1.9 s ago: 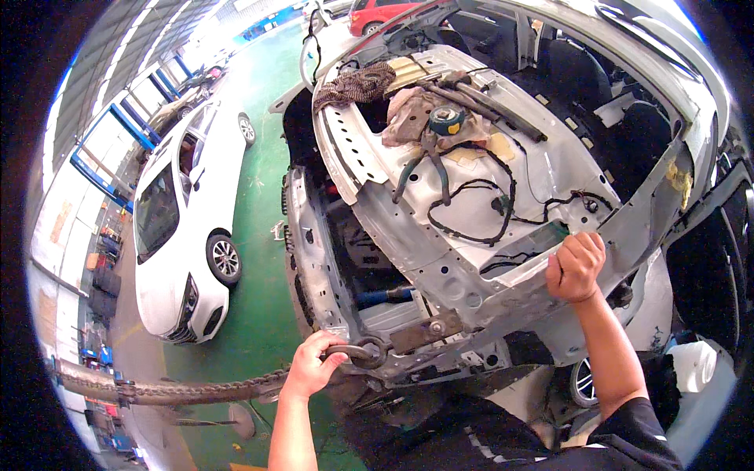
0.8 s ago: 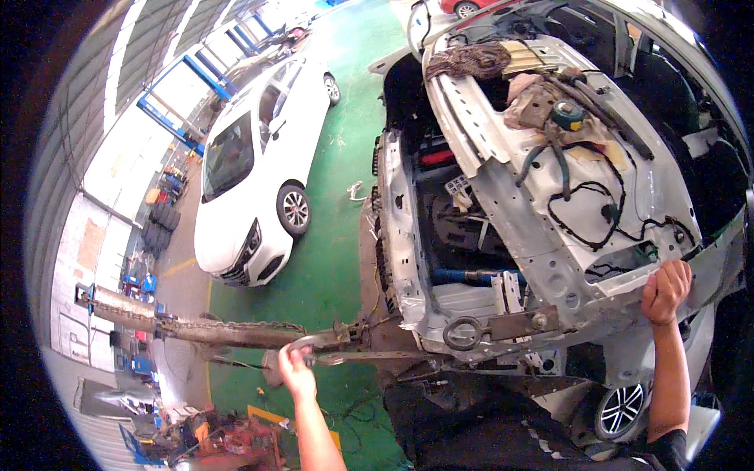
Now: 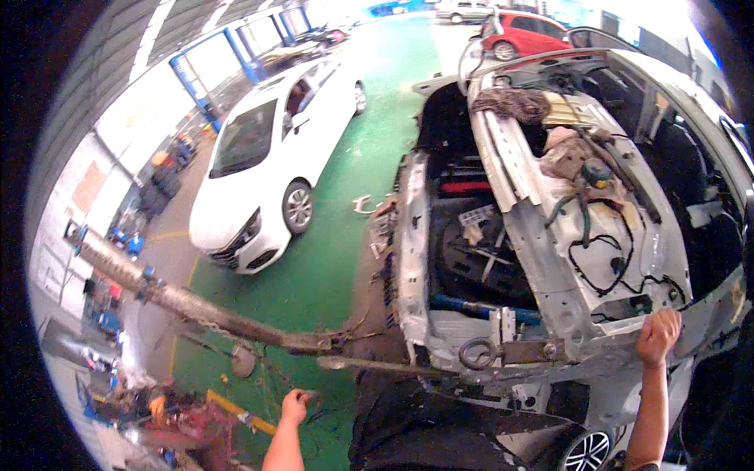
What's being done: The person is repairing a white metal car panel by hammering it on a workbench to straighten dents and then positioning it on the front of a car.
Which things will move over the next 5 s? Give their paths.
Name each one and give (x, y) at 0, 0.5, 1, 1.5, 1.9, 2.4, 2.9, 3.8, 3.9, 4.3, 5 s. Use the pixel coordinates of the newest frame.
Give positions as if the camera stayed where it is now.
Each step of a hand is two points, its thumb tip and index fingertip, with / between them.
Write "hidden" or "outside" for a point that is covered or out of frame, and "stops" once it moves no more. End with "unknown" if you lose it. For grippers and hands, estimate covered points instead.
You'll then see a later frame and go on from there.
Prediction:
steel-handled hammer: (630, 172) (630, 172) (630, 172) (630, 172) (630, 172) (630, 172) (623, 172) (618, 165) (614, 176) (402, 349) (417, 411)
left hand: (306, 397)/(305, 397) (334, 363)/(333, 362) (343, 363)/(339, 359) (349, 323)/(353, 314) (372, 372)/(366, 369) (371, 370)/(367, 369) (368, 375)/(366, 366) (376, 387)/(385, 360) (385, 390)/(395, 358) (390, 359)/(399, 341) (415, 400)/(419, 407)
right hand: (651, 316)/(653, 326) (644, 324)/(652, 320) (467, 382)/(476, 376) (466, 367)/(475, 363) (552, 233)/(577, 232) (551, 227)/(576, 227) (649, 212)/(655, 200) (618, 253)/(638, 252) (610, 268)/(634, 266) (445, 422)/(467, 401) (644, 299)/(647, 300)

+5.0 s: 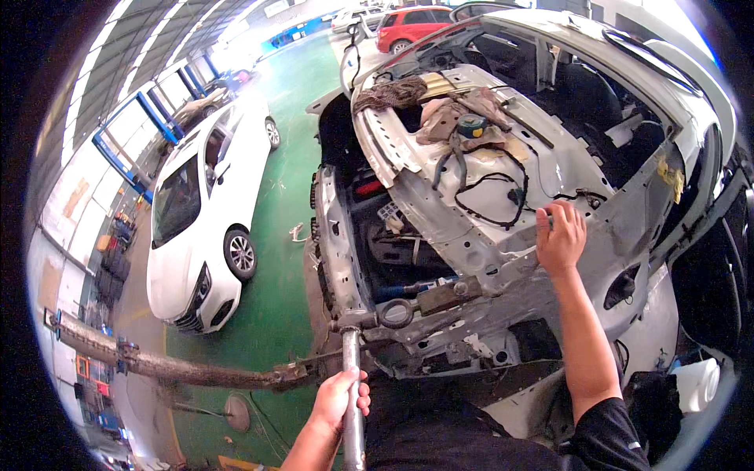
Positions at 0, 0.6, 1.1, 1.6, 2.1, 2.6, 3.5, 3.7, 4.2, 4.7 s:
steel-handled hammer: (352, 377) (352, 377) (343, 377) (334, 370) (408, 168) (436, 149) (448, 129) stops
L-shaped socket wrench: (527, 126) (527, 126) (527, 126) (527, 126) (527, 126) (527, 126) (520, 127) (519, 124) (567, 106) (606, 274)
left hand: (352, 371)/(362, 378) (349, 373)/(361, 380) (340, 373)/(353, 378) (329, 364)/(343, 368) (411, 164)/(409, 171) (438, 140)/(426, 148) (539, 145)/(538, 141) (535, 139)/(534, 134) (562, 149)/(572, 128) (515, 264)/(528, 249)
right hand: (542, 210)/(550, 212) (541, 211)/(547, 216) (541, 212)/(547, 219) (540, 215)/(547, 223) (542, 223)/(548, 232) (538, 230)/(543, 237) (535, 230)/(540, 237) (538, 229)/(545, 237) (543, 228)/(547, 232) (607, 263)/(607, 252)

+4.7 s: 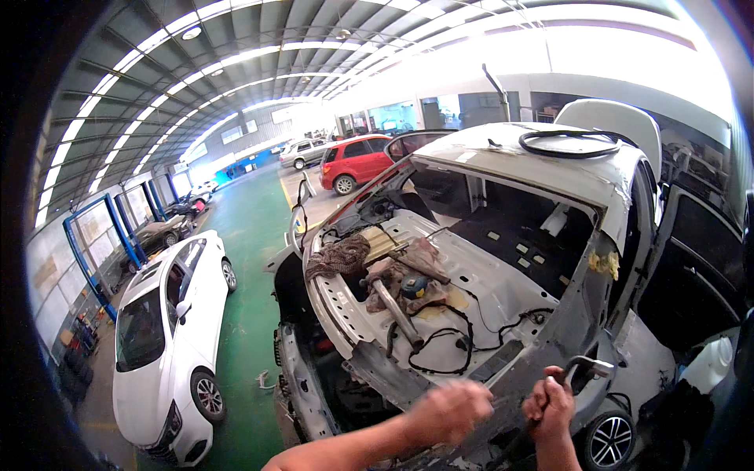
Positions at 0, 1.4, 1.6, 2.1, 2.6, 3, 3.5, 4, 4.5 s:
steel-handled hammer: (395, 311) (465, 284) (458, 289) (455, 296) stops
L-shaped socket wrench: (554, 389) hidden outside outside outside outside outside outside (484, 433)
left hand: (471, 410)/(478, 396) (468, 314)/(457, 306) (459, 326)/(449, 316) (348, 469)/(345, 453) outside outside outside (417, 467)/(395, 445) (419, 469)/(395, 448)
right hand: (553, 380)/(550, 372) outside outside (459, 463)/(449, 460) (425, 446)/(418, 446) (433, 452)/(424, 453) outside outside (515, 447)/(518, 436)

